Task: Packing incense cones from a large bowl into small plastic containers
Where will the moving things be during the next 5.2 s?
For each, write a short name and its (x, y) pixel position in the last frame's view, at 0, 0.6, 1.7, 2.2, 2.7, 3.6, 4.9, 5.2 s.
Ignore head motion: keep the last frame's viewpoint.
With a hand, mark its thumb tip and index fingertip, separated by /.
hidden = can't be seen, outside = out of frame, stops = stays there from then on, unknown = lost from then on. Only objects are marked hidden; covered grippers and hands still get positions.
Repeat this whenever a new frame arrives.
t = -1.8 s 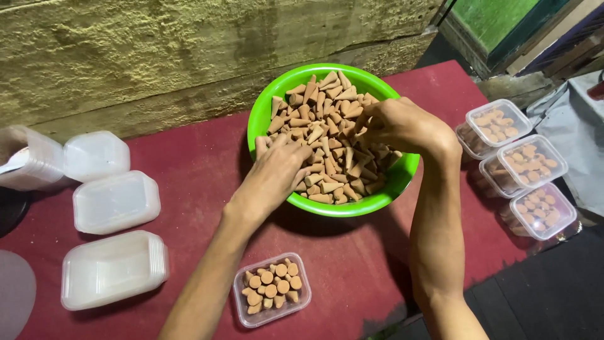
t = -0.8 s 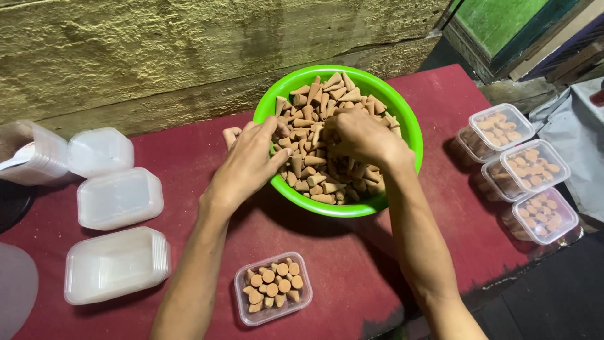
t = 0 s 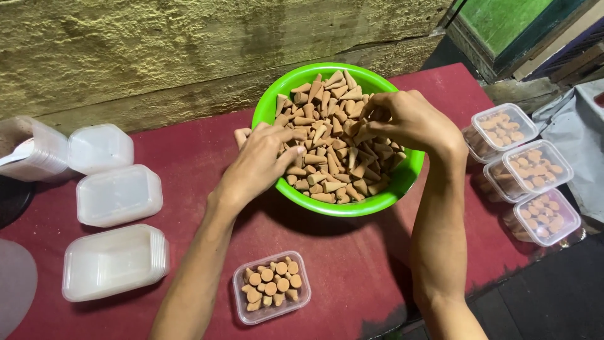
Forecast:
tan incense cone: (363, 134) (363, 135) (361, 134) (362, 132) (359, 130) (302, 264) hidden hidden
tan incense cone: hidden hidden hidden hidden (317, 138) (233, 297) hidden hidden
left hand: (297, 153)/(304, 145) (292, 148)/(299, 141) (313, 123)/(310, 121) (317, 128)/(325, 118) (309, 133)/(323, 127) (225, 298)/(239, 289) (264, 303)/(258, 296) (260, 297)/(256, 277)
right hand: (365, 131)/(364, 125) (360, 131)/(364, 127) (361, 129)/(361, 125) (362, 128)/(360, 122) (363, 132)/(361, 128) (307, 271)/(294, 248) (270, 312)/(276, 305) (264, 310)/(274, 298)

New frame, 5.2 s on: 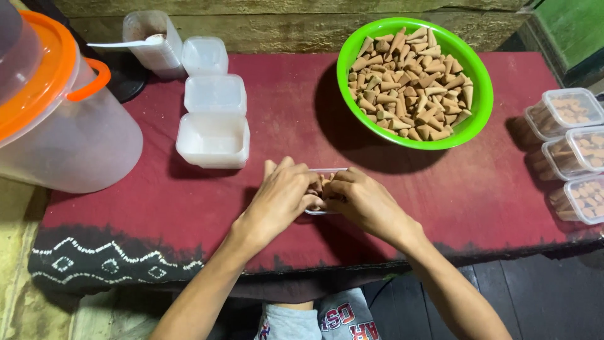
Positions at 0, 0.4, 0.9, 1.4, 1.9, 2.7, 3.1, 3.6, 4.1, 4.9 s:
left hand: (317, 201)/(317, 185) (316, 206)/(309, 197) (315, 200)/(310, 187) (315, 205)/(309, 187) (314, 205)/(308, 194) (314, 191)/(312, 183) (331, 197)/(324, 190) (324, 206)/(329, 186) (324, 196)/(323, 179) (368, 83)/(371, 76)
right hand: (322, 207)/(332, 200) (324, 204)/(330, 198) (318, 205)/(325, 198) (321, 203)/(324, 202) (323, 197)/(330, 197) (330, 198)/(339, 190) (346, 197)/(349, 188) (343, 198)/(351, 192) (352, 189)/(361, 188) (383, 98)/(390, 93)

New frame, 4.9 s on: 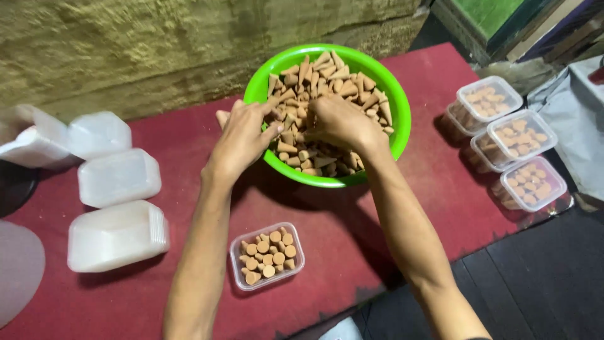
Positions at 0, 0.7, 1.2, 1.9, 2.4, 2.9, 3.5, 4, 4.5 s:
left hand: (280, 129)/(281, 120) (287, 143)/(285, 141) (293, 141)/(295, 135) (289, 140)/(287, 127) (287, 156)/(284, 154) (272, 140)/(273, 141) (288, 152)/(283, 149) (292, 161)/(292, 153) (296, 147)/(300, 137)
right hand: (303, 137)/(311, 128) (335, 118)/(337, 113) (337, 118)/(336, 111) (328, 131)/(330, 125) (323, 119)/(321, 116) (311, 150)/(310, 148) (307, 151)/(312, 142) (355, 114)/(349, 115) (369, 103)/(367, 110)

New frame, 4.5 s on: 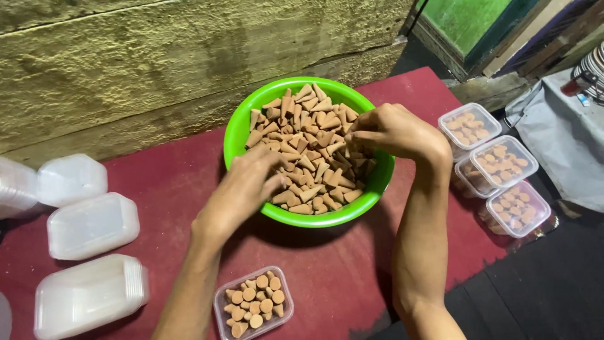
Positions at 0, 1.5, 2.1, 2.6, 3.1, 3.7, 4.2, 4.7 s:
left hand: (282, 184)/(285, 173) (279, 176)/(279, 170) (281, 179)/(280, 168) (280, 183)/(281, 171) (279, 181)/(279, 169) (280, 179)/(274, 171) (313, 195)/(318, 179) (317, 184)/(330, 175)
right hand: (353, 138)/(352, 144) (323, 172)/(325, 156) (331, 184)/(326, 170) (324, 187)/(325, 173) (323, 183)/(323, 170) (344, 184)/(341, 174) (357, 155)/(356, 133) (354, 161)/(352, 145)

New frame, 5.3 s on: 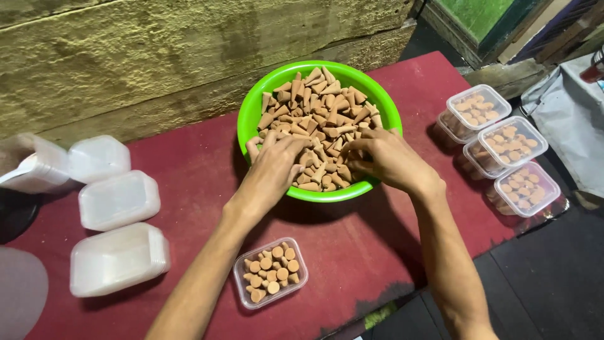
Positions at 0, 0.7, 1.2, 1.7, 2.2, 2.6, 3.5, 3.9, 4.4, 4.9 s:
tan incense cone: hidden hidden (355, 135) (365, 138) (321, 239) (297, 283) (304, 270) (299, 273) stops
left hand: (302, 171)/(309, 152) (298, 173)/(300, 160) (320, 181)/(320, 166) (323, 167)/(323, 166) (275, 247)/(285, 244) (283, 300)/(281, 288) (290, 288)/(284, 281) (290, 291)/(284, 286) (293, 290)/(285, 282) (291, 285)/(284, 282)
right hand: (351, 166)/(348, 156) (347, 172)/(353, 166) (351, 144)/(352, 124) (368, 145)/(368, 127) (329, 243)/(323, 226) (309, 284)/(299, 273) (311, 277)/(306, 269) (306, 276)/(300, 267) (305, 281)/(301, 274) (311, 277)/(305, 271)

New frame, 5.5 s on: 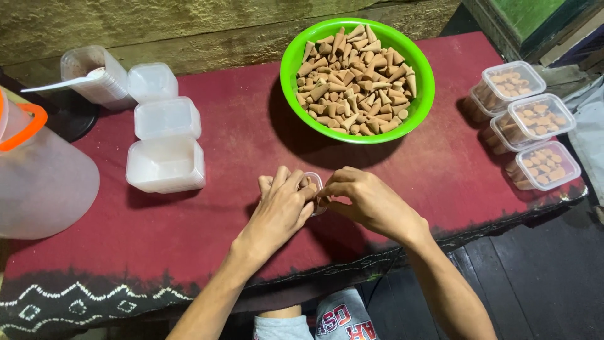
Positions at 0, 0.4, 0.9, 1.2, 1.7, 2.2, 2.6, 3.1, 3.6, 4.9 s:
left hand: (314, 207)/(312, 203) (312, 213)/(310, 211) (312, 209)/(308, 207) (312, 209)/(308, 208) (312, 208)/(312, 205) (310, 207)/(309, 207) (309, 206)/(310, 206) (300, 223)/(300, 204) (304, 224)/(306, 203) (304, 202)/(300, 200)
right hand: (325, 207)/(327, 205) (325, 207)/(331, 207) (318, 206)/(326, 208) (319, 209)/(324, 211) (319, 208)/(324, 212) (319, 209)/(325, 212) (316, 213)/(323, 211) (321, 212)/(325, 209) (312, 212)/(323, 207) (322, 201)/(323, 200)

